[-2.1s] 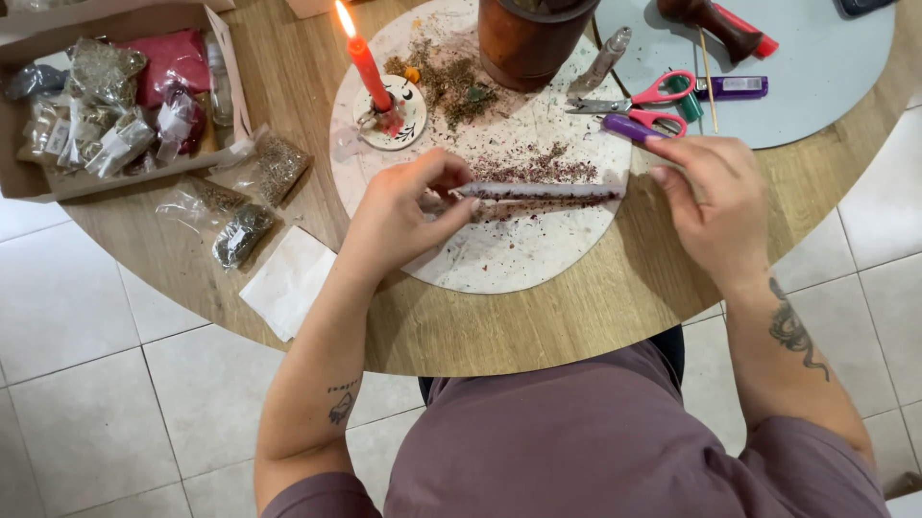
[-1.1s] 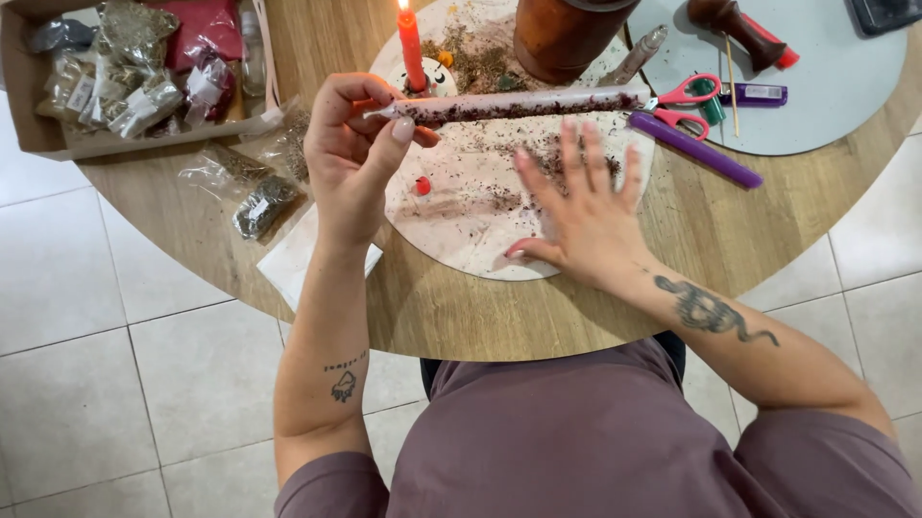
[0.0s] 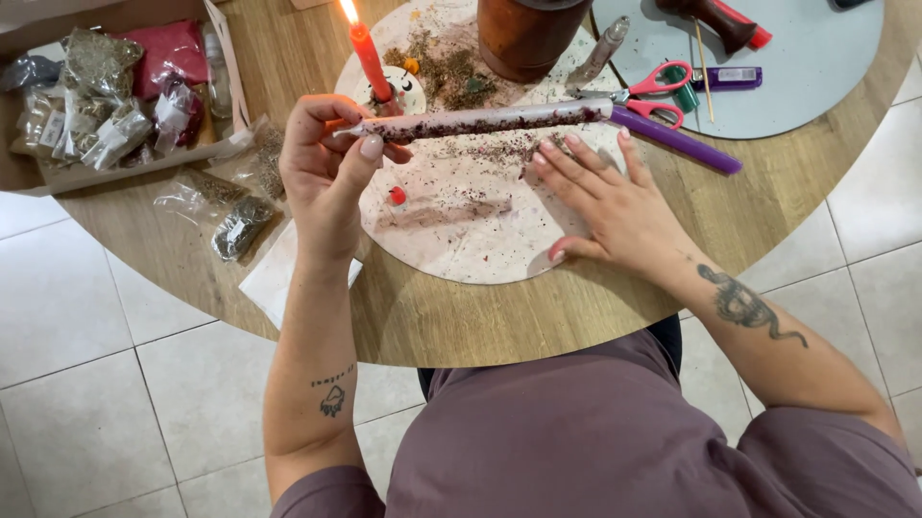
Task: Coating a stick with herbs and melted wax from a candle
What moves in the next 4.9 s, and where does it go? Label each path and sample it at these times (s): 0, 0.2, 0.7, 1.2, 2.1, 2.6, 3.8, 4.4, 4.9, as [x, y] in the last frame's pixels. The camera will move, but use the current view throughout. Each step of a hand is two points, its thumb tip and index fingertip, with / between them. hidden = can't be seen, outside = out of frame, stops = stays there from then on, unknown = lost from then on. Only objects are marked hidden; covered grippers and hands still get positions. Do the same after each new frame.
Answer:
herb-coated pale candle stick: [483, 121] [482, 119] [486, 120] [492, 125] [505, 133] [536, 165] [492, 174] [460, 179] [461, 179]
left hand: [378, 137]/[360, 123] [375, 137]/[354, 123] [375, 137]/[360, 123] [383, 139]/[367, 123] [411, 145]/[397, 123] [461, 188]/[469, 168] [456, 192]/[442, 178] stops
right hand: [546, 256]/[534, 163] [592, 272]/[590, 186] [546, 256]/[544, 161] [529, 255]/[521, 168] [581, 182]/[599, 92] [610, 173]/[612, 144] [481, 169]/[483, 163] [462, 168]/[467, 163] [472, 167]/[477, 161]

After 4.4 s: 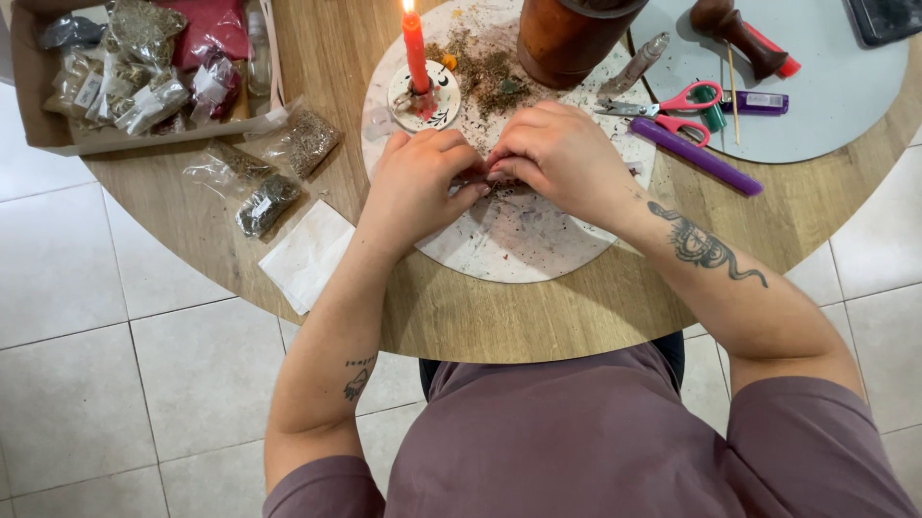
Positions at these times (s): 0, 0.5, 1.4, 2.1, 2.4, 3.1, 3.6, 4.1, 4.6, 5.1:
herb-coated pale candle stick: [490, 176] [491, 176] [519, 181] [500, 181] [548, 177] [545, 177] [524, 179] [543, 177] stops
right hand: [494, 164]/[498, 160] [503, 165]/[509, 159] [530, 171]/[538, 160] [509, 178]/[522, 167] [576, 132]/[573, 120] [548, 158]/[546, 145] [540, 173]/[548, 164] [561, 168]/[573, 158] [574, 169]/[585, 159] [585, 167]/[597, 161]

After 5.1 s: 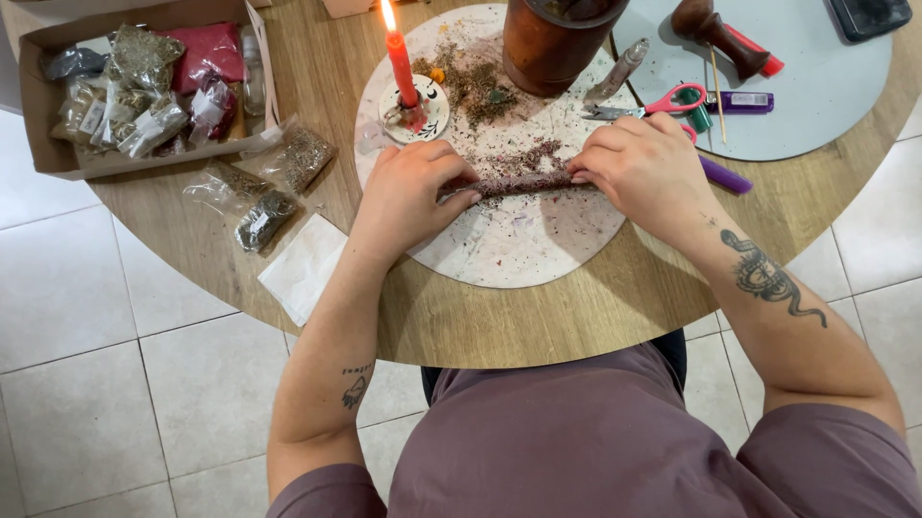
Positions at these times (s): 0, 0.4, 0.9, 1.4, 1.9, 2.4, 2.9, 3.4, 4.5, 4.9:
right hand: [573, 172]/[584, 166] [583, 169]/[591, 166] [584, 140]/[580, 133] [541, 161]/[527, 140] [562, 155]/[564, 152] [601, 163]/[608, 154] [613, 167]/[621, 158] [629, 162]/[634, 156] [522, 167]/[520, 153] [541, 165]/[542, 164]

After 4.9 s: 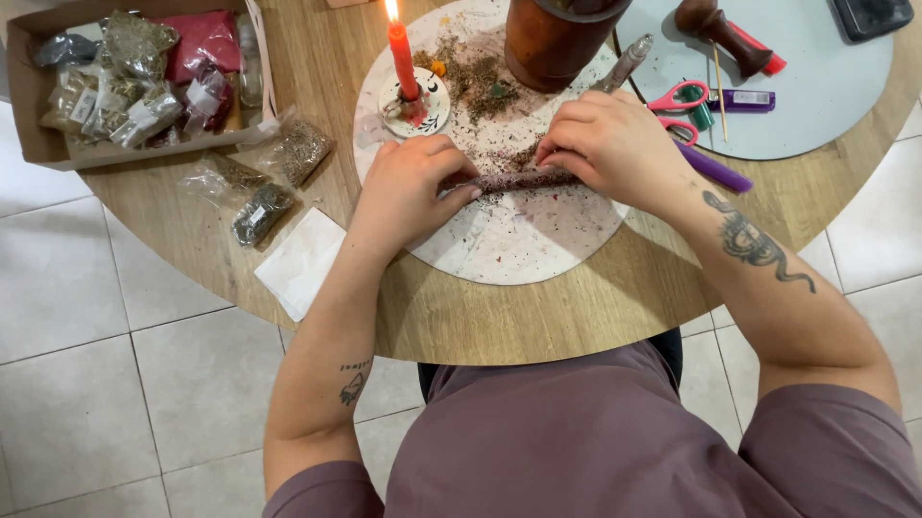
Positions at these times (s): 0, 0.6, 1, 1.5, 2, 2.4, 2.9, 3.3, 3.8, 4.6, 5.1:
herb-coated pale candle stick: [530, 178] [517, 176] [510, 176] [490, 179] [487, 179] [471, 177] [502, 181] [517, 177] [550, 173] stops
right hand: [543, 160]/[544, 159] [537, 169]/[547, 156] [527, 166]/[536, 155] [496, 171]/[507, 162] [491, 172]/[503, 160] [479, 172]/[487, 164] [515, 176]/[523, 167] [536, 174]/[545, 164] [606, 151]/[604, 150] [543, 139]/[552, 133] [587, 157]/[596, 150]

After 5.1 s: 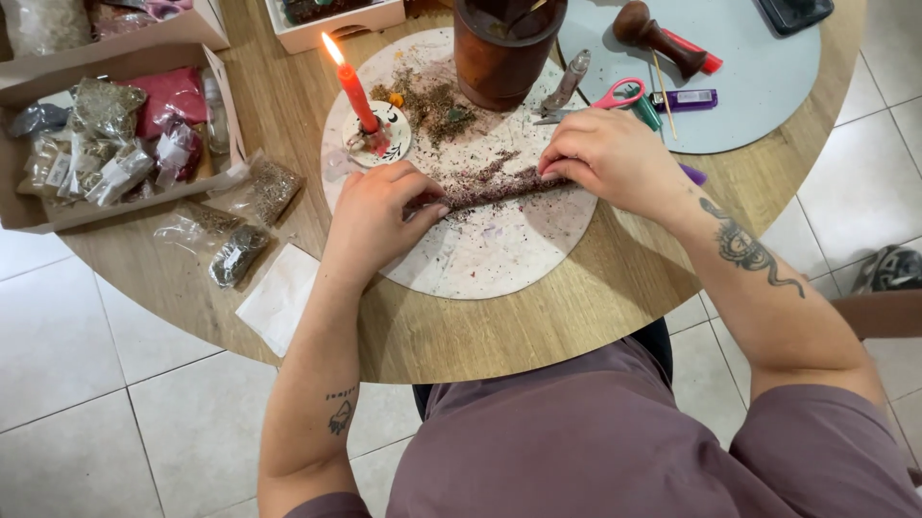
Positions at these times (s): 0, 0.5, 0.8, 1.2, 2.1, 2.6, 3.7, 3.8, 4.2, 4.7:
herb-coated pale candle stick: [511, 187] [511, 186] [512, 185] [513, 186] [479, 198] [509, 188] stops
purple candle: [693, 174] [693, 174] [693, 174] [693, 174] [693, 174] [693, 174] [421, 176] [418, 179] [431, 111] [434, 120]
pink-handled scissors: [598, 108] [598, 108] [598, 108] [598, 108] [598, 108] [598, 108] [586, 119] [592, 116] [536, 108] [488, 122]
left hand: [440, 212]/[438, 197] [440, 212]/[438, 197] [442, 211]/[438, 197] [440, 211]/[438, 197] [439, 213]/[434, 196] [439, 211]/[438, 189] [412, 114]/[442, 112] [409, 118]/[438, 107] [422, 119]/[425, 84] [424, 127]/[429, 92]
right hand: [543, 169]/[551, 161] [565, 167]/[573, 159] [583, 165]/[591, 153] [582, 161]/[589, 153] [491, 186]/[499, 179] [604, 171]/[607, 172] [614, 125]/[611, 99] [615, 130]/[611, 97] [552, 135]/[532, 100] [495, 152]/[484, 108]

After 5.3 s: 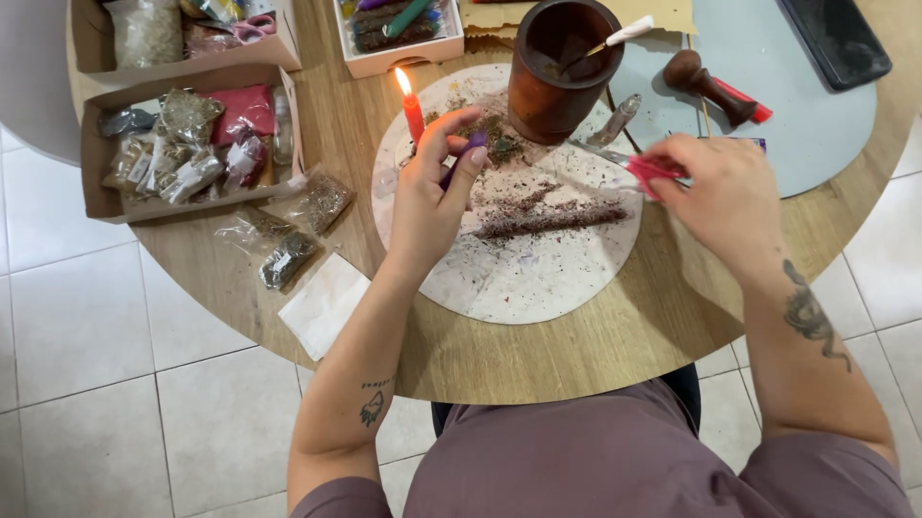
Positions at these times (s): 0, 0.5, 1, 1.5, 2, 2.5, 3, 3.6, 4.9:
purple candle: [461, 158] [480, 191] [565, 156] [667, 111] [549, 112] [456, 96] [458, 94] [559, 127] [621, 116]
pink-handled scissors: [638, 167] [666, 165] [675, 178] stops
left hand: [477, 153]/[476, 115] [450, 178]/[453, 162] [512, 178]/[520, 140] [542, 205]/[534, 149] [589, 296]/[551, 286] [581, 295]/[536, 286] [579, 289]/[533, 284] [588, 302]/[555, 292] [583, 297]/[541, 296]
right hand: [642, 171]/[647, 163] [710, 181]/[701, 185] [586, 188]/[585, 166] [669, 143]/[658, 135] [577, 118]/[579, 95] [509, 94]/[501, 73] [507, 95]/[499, 72] [571, 141]/[571, 123] [610, 138]/[609, 128]

